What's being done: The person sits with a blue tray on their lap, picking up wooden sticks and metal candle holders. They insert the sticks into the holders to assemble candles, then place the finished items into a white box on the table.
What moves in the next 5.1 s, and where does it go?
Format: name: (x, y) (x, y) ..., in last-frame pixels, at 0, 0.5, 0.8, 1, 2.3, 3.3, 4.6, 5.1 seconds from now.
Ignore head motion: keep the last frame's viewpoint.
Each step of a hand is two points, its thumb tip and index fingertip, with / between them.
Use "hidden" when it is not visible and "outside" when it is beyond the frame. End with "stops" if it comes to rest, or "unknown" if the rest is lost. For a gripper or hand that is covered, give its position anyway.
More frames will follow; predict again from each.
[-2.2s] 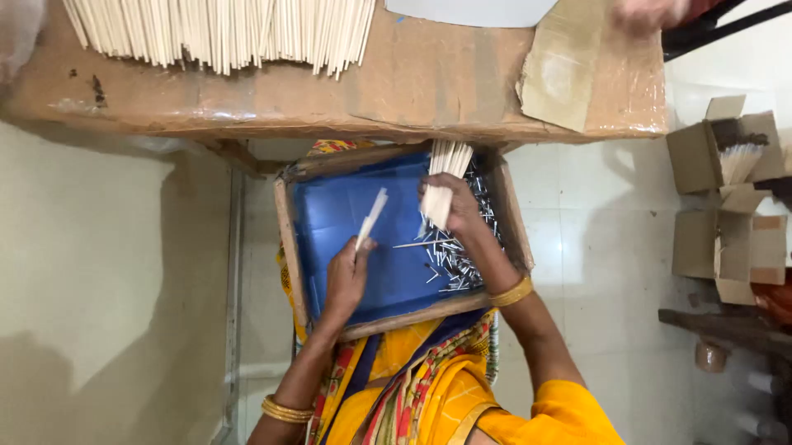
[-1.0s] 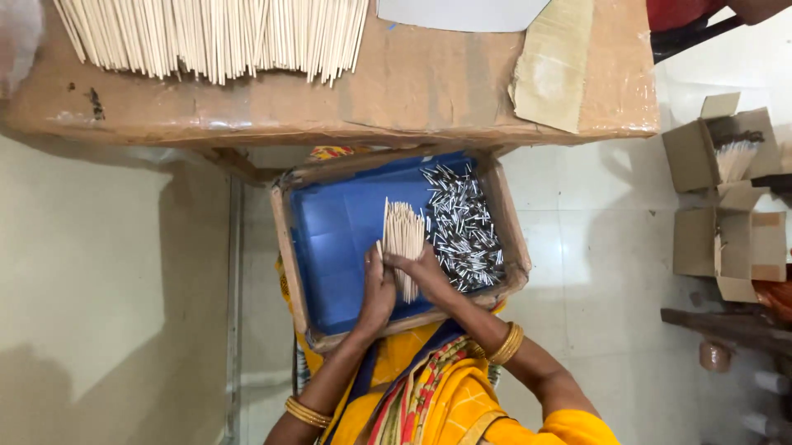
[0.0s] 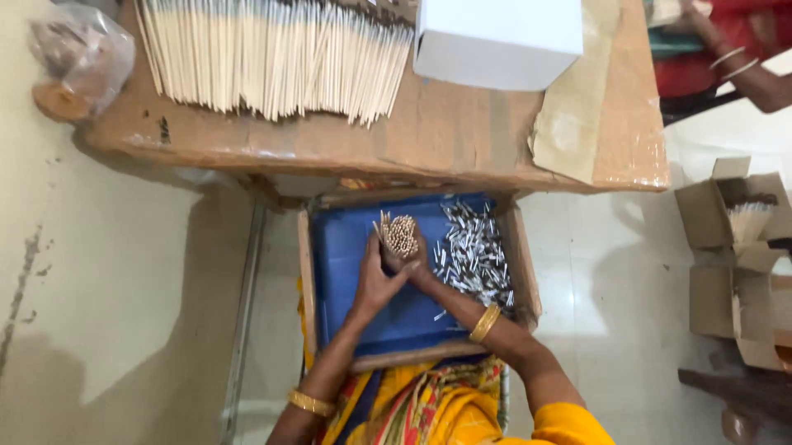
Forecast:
bundle of wooden sticks: (400, 239) (398, 219) (396, 283) (390, 282) (403, 270) stops
small bundle of wooden sticks: hidden hidden hidden hidden (432, 261) (451, 267) (455, 282) (448, 276)
left hand: (416, 264)/(384, 222) (397, 252)/(380, 221) (408, 281)/(415, 259) (402, 277)/(400, 261) (421, 281)/(424, 257) (423, 280)/(422, 259) (418, 277)/(416, 264) (425, 282)/(422, 264)
right hand: (378, 236)/(384, 221) (386, 246)/(388, 225) (395, 308)/(381, 307) (392, 300)/(384, 304) (426, 270)/(424, 260) (440, 258)/(438, 262) (441, 281)/(444, 280) (446, 266)/(441, 264)

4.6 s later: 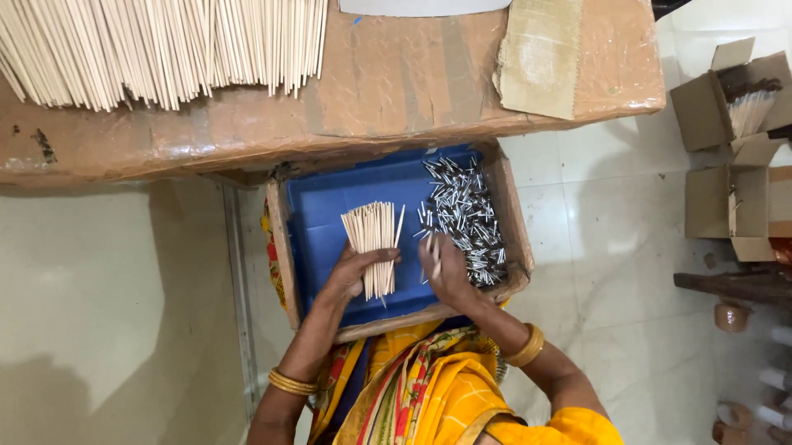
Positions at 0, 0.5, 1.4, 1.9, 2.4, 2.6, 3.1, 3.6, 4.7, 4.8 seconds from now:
small bundle of wooden sticks: (433, 253) (427, 244) (426, 283) (428, 241) (426, 288) (427, 264) (432, 239) (416, 283) (420, 248) (420, 249)
right hand: (418, 254)/(421, 252) (423, 234)/(419, 232) (406, 274)/(406, 267) (424, 226)/(418, 230) (403, 281)/(392, 271) (402, 259)/(409, 251) (426, 223)/(421, 232) (408, 275)/(387, 266) (400, 248)/(407, 261) (400, 248)/(406, 259)

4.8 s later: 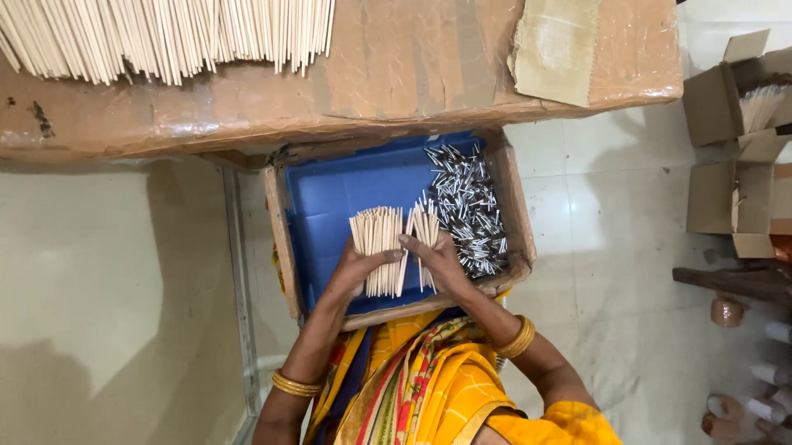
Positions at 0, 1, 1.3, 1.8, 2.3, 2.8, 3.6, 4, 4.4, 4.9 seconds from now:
small bundle of wooden sticks: (424, 242) (428, 253) (422, 285) (431, 239) (409, 288) (420, 283) (429, 261) (426, 251) (436, 241) (439, 239)
right hand: (404, 241)/(410, 252) (416, 257)/(418, 252) (411, 278)/(398, 270) (415, 236)/(413, 239) (411, 278)/(390, 264) (407, 273)/(400, 266) (419, 263)/(420, 260) (411, 256)/(418, 247) (420, 231)/(419, 237) (425, 228)/(420, 233)

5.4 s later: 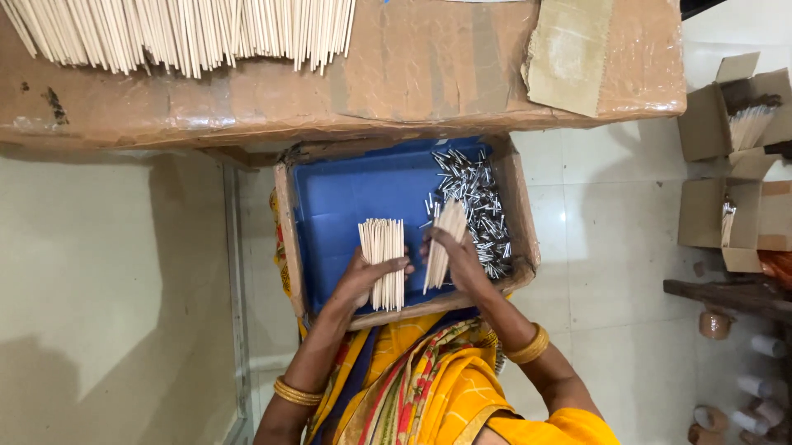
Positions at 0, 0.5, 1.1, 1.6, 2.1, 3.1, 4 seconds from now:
small bundle of wooden sticks: (443, 242) (440, 253) (442, 249) (421, 292) (436, 247) (435, 248) (417, 293)
right hand: (431, 236)/(427, 242) (415, 255)/(419, 245) (426, 259)/(431, 261) (414, 287)/(402, 270) (412, 251)/(413, 239) (413, 248)/(414, 251) (417, 292)/(399, 276)

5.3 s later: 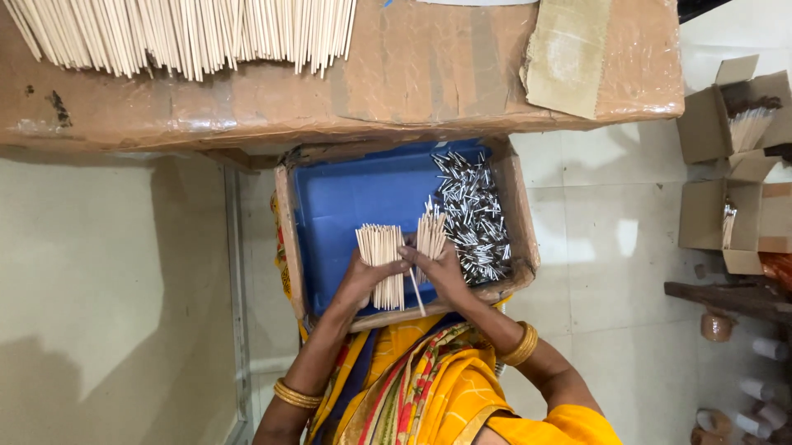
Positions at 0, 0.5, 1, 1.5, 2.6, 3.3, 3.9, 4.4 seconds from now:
small bundle of wooden sticks: (429, 245) (451, 235) (415, 294) (426, 248) (406, 296) (431, 243) (426, 247) (442, 250)
left hand: (407, 264)/(403, 245) (400, 262)/(398, 250) (397, 264)/(394, 253) (403, 264)/(398, 252) (394, 262)/(389, 253) (400, 264)/(396, 252) stops
right hand: (405, 251)/(409, 249) (438, 230)/(442, 225) (404, 296)/(394, 274) (405, 253)/(413, 239) (404, 282)/(394, 272) (407, 248)/(407, 244) (406, 252)/(410, 248) (418, 260)/(418, 259)

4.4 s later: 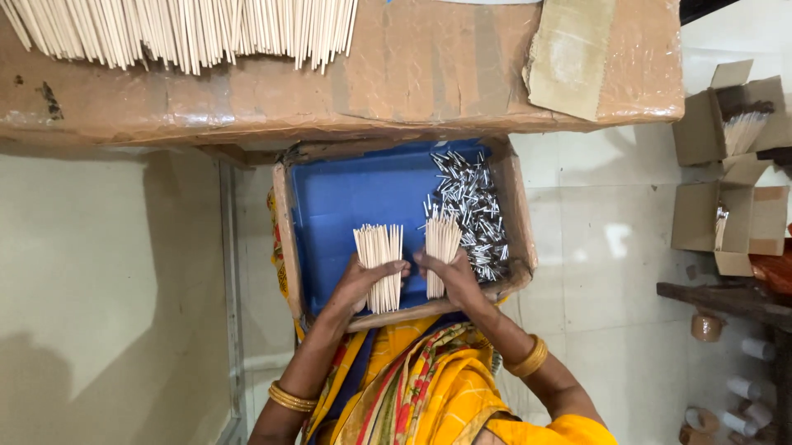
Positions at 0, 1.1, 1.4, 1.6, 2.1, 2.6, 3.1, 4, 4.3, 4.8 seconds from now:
small bundle of wooden sticks: (441, 251) (425, 249) (423, 245) (433, 242) (424, 274) (421, 271) (427, 247) (410, 277) (416, 271) (432, 247)
left hand: (401, 264)/(399, 256) (403, 266)/(401, 247) (403, 267)/(399, 251) (396, 267)/(397, 247) (393, 274)/(401, 246) (394, 274)/(399, 246) (396, 272)/(398, 244) (391, 271)/(396, 250) (393, 279)/(398, 248) (389, 273)/(395, 249)
right hand: (417, 261)/(417, 259) (402, 254)/(403, 246) (399, 257)/(400, 251) (413, 248)/(408, 236) (419, 272)/(416, 253) (403, 272)/(412, 257) (409, 254)/(404, 246) (400, 283)/(401, 260) (395, 282)/(405, 265) (413, 254)/(411, 243)

